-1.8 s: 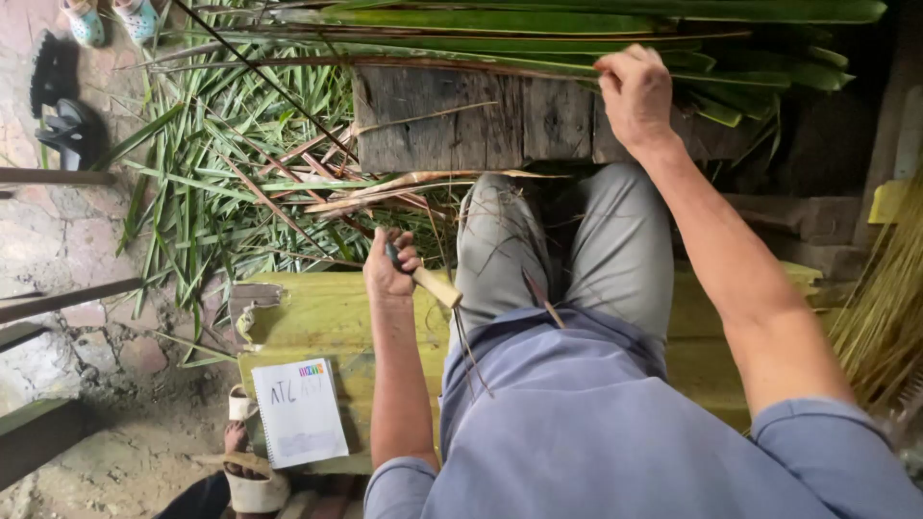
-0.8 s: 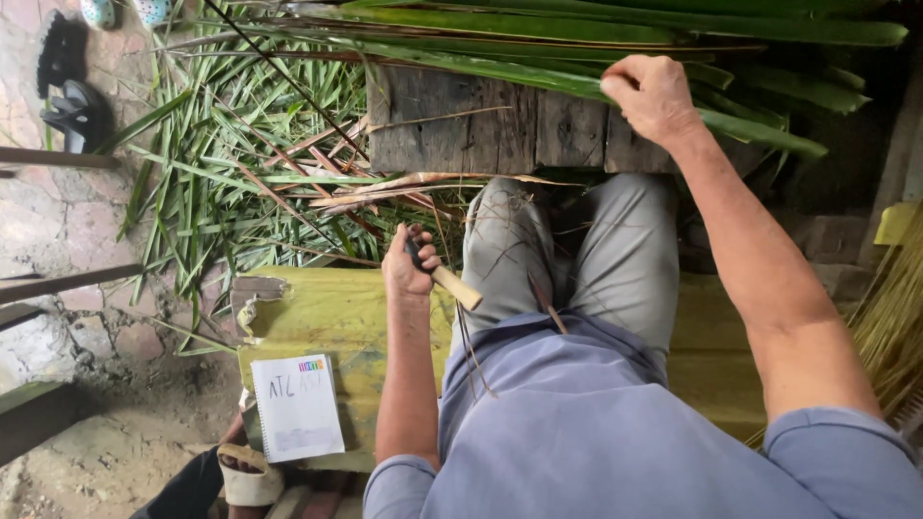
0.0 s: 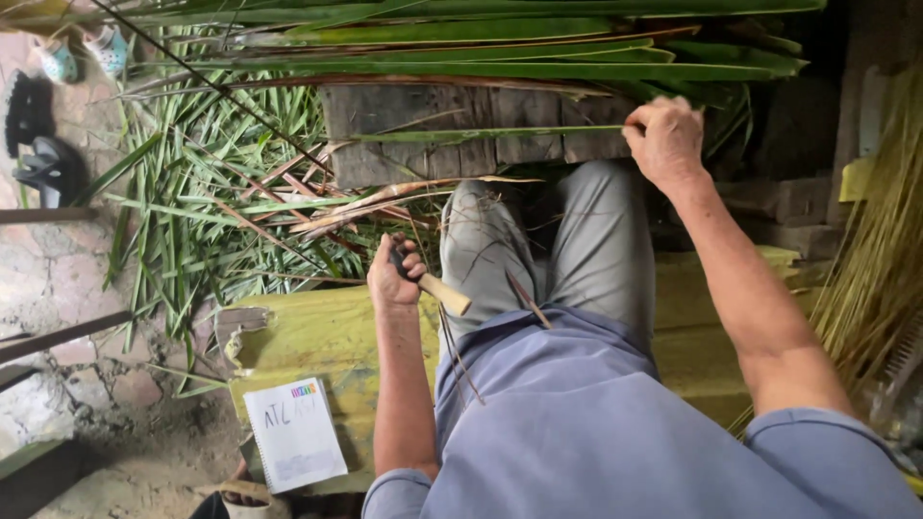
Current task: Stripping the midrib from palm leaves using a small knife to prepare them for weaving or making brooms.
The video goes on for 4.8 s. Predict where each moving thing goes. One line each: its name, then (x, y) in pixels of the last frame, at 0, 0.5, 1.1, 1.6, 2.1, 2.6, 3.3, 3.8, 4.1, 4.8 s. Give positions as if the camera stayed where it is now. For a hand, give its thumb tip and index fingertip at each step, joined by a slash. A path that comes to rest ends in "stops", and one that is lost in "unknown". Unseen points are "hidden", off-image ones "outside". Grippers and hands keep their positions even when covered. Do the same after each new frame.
small wooden-handled knife: (425, 281) (427, 282) (427, 282) (433, 286) (441, 280) (509, 280) (507, 290) (500, 285) (470, 287) (489, 283)
brown palm leaf with midrib: (498, 45) (485, 44) (469, 46) (490, 60) (437, 83) (390, 144) (399, 133) (375, 160) (386, 205) (537, 244)
left hand: (382, 233)/(397, 235) (386, 235)/(397, 237) (384, 238)/(397, 238) (400, 236)/(405, 236) (416, 234)/(424, 233) (503, 229)/(503, 219) (506, 238)/(509, 229) (502, 233)/(499, 223) (469, 227)/(463, 212) (480, 232)/(478, 224)
right hand: (626, 131)/(629, 126) (616, 35)/(617, 37) (597, 31)/(593, 40) (618, 59)/(603, 47) (584, 123)/(575, 120) (523, 216)/(515, 222) (522, 213)/(516, 221) (528, 232)/(517, 232) (550, 251)/(541, 256) (558, 247)/(553, 250)

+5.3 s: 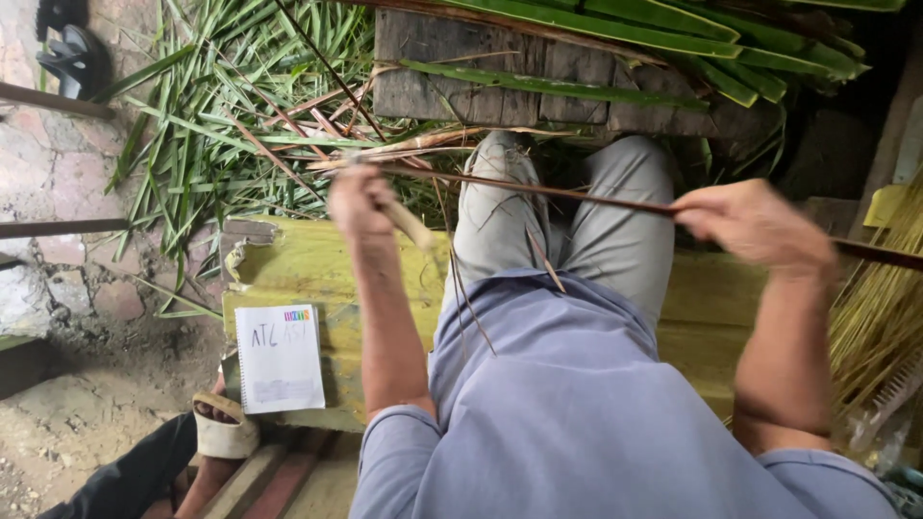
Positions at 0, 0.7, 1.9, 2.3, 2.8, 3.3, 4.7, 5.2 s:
small wooden-handled knife: (389, 206) (392, 211) (524, 249) (530, 255) (508, 236) (507, 242) (502, 241) (411, 211)
brown palm leaf with midrib: (635, 205) (693, 182) (587, 192) (585, 202) (590, 214) (627, 237) (613, 219) (618, 188)
left hand: (367, 168)/(354, 155) (351, 167)/(349, 172) (537, 201)/(539, 187) (546, 205)/(546, 190) (512, 183)/(497, 160) (515, 188)/(512, 170) (507, 188)/(491, 184) (361, 158)/(379, 163)
right hand: (689, 224)/(670, 216) (745, 192)/(719, 191) (594, 198)/(585, 184) (575, 200)/(574, 185) (583, 220)/(577, 196) (576, 206)/(557, 192) (589, 207)/(590, 194) (609, 190)/(611, 181)

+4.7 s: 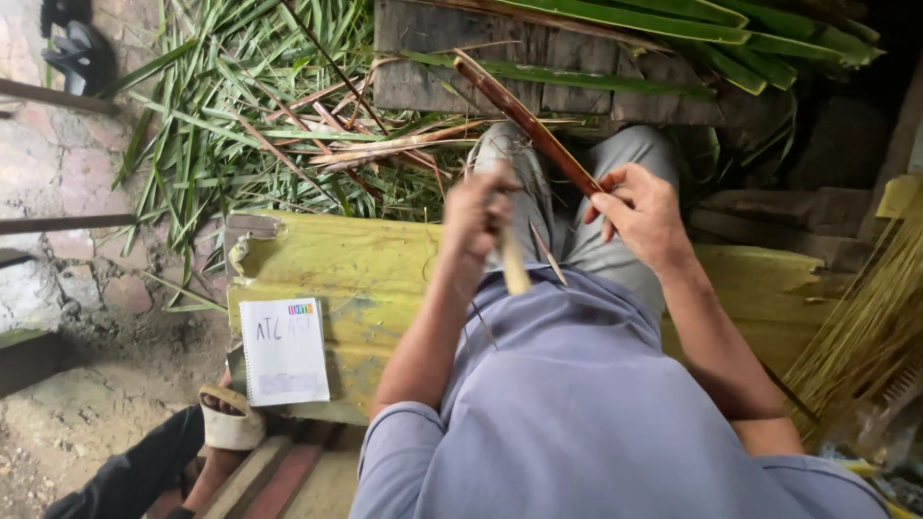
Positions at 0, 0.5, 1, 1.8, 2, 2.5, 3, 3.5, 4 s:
small wooden-handled knife: (506, 235) (414, 206) (495, 229) (532, 261) (532, 263) (538, 257) (497, 220) (534, 265) (531, 268)
brown palm leaf with midrib: (620, 212) (625, 180) (598, 170) (582, 180) (582, 180) (601, 195) (614, 227) (610, 215) (604, 200)
left hand: (511, 181)/(494, 178) (363, 152)/(381, 157) (491, 164)/(494, 159) (558, 196)/(567, 172) (559, 195)/(566, 173) (559, 190)/(563, 172) (495, 149)/(492, 128) (557, 197)/(558, 178) (558, 200)/(564, 177)
right hand: (595, 200)/(596, 187) (616, 182)/(618, 173) (610, 175)/(603, 170) (587, 192)/(593, 189) (586, 194)/(593, 191) (583, 192)/(590, 187) (591, 219)/(588, 210) (586, 202)/(589, 193) (595, 200)/(596, 195)

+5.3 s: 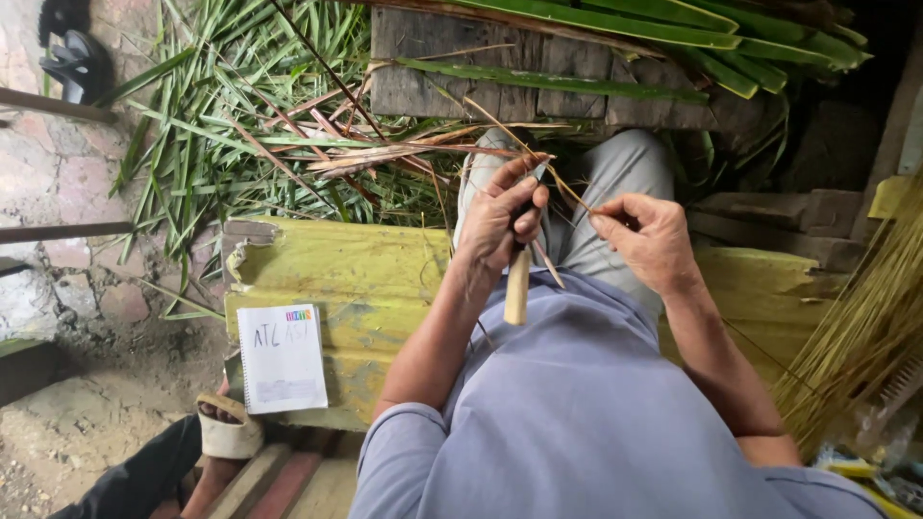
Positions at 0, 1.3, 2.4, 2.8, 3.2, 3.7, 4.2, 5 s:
small wooden-handled knife: (521, 247) (537, 271) (506, 232) (515, 232) (479, 213) (507, 242) (541, 259) (528, 252)
brown palm leaf with midrib: (632, 242) (612, 218) (631, 230) (636, 245) (650, 248) (634, 238) (624, 236) (638, 247)
left hand: (528, 179)/(530, 157) (564, 204)/(568, 180) (508, 167)/(505, 145) (516, 165)/(512, 148) (467, 149)/(462, 135) (511, 176)/(500, 151) (555, 194)/(559, 176) (536, 184)/(532, 160)
right hand: (595, 223)/(596, 217) (589, 195)/(586, 198) (588, 202)/(590, 206) (596, 207)/(596, 214) (595, 221)/(598, 234) (604, 215)/(604, 212) (595, 212)/(597, 205) (611, 221)/(613, 214)

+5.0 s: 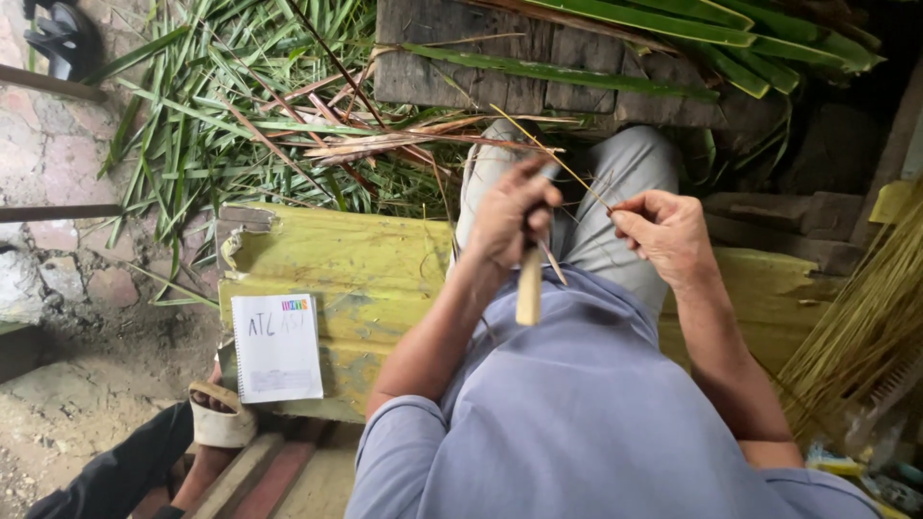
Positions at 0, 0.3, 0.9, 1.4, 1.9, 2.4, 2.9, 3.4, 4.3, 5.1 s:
small wooden-handled knife: (531, 247) (534, 242) (461, 208) (508, 241) (526, 227) (521, 249) (530, 259) (443, 198) (529, 260) (496, 222)
brown palm leaf with midrib: (642, 244) (644, 245) hidden hidden (587, 168) (580, 190) (563, 175) (608, 219) (578, 185) (615, 203)
left hand: (541, 178)/(537, 153) (543, 177)/(541, 156) (439, 144)/(437, 130) (517, 171)/(523, 146) (530, 161)/(536, 145) (538, 181)/(545, 161) (555, 199)/(558, 175) (426, 129)/(420, 109) (557, 198)/(562, 173) (514, 156)/(510, 135)

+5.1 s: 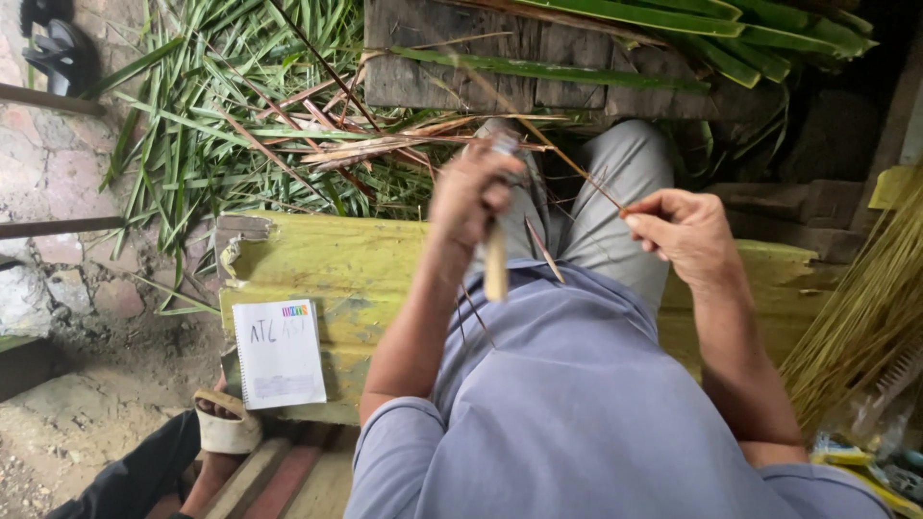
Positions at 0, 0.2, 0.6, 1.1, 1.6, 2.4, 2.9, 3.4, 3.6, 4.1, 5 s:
small wooden-handled knife: (495, 222) (545, 268) (489, 215) (534, 250) (526, 238) (440, 200) (518, 246) (526, 245) (487, 223) (399, 193) (440, 205)
brown palm leaf with midrib: (613, 200) (595, 188) (615, 222) (592, 196) (592, 201) (635, 232) (618, 209) (604, 216) (613, 223) (669, 220) (659, 235)
left hand: (510, 155)/(507, 135) (574, 203)/(578, 176) (491, 146)/(486, 120) (547, 182)/(545, 157) (535, 171)/(536, 141) (422, 129)/(410, 105) (531, 178)/(526, 144) (537, 181)/(535, 156) (489, 153)/(480, 128) (357, 130)/(347, 111) (424, 135)/(411, 108)
right hand: (629, 220)/(630, 208) (614, 212)/(616, 201) (635, 243)/(636, 230) (603, 212)/(604, 201) (604, 223)/(608, 212) (645, 247)/(639, 238) (625, 217)/(626, 210) (610, 224)/(610, 216) (618, 234)/(618, 226) (680, 227)/(674, 226) (671, 243)/(663, 234)

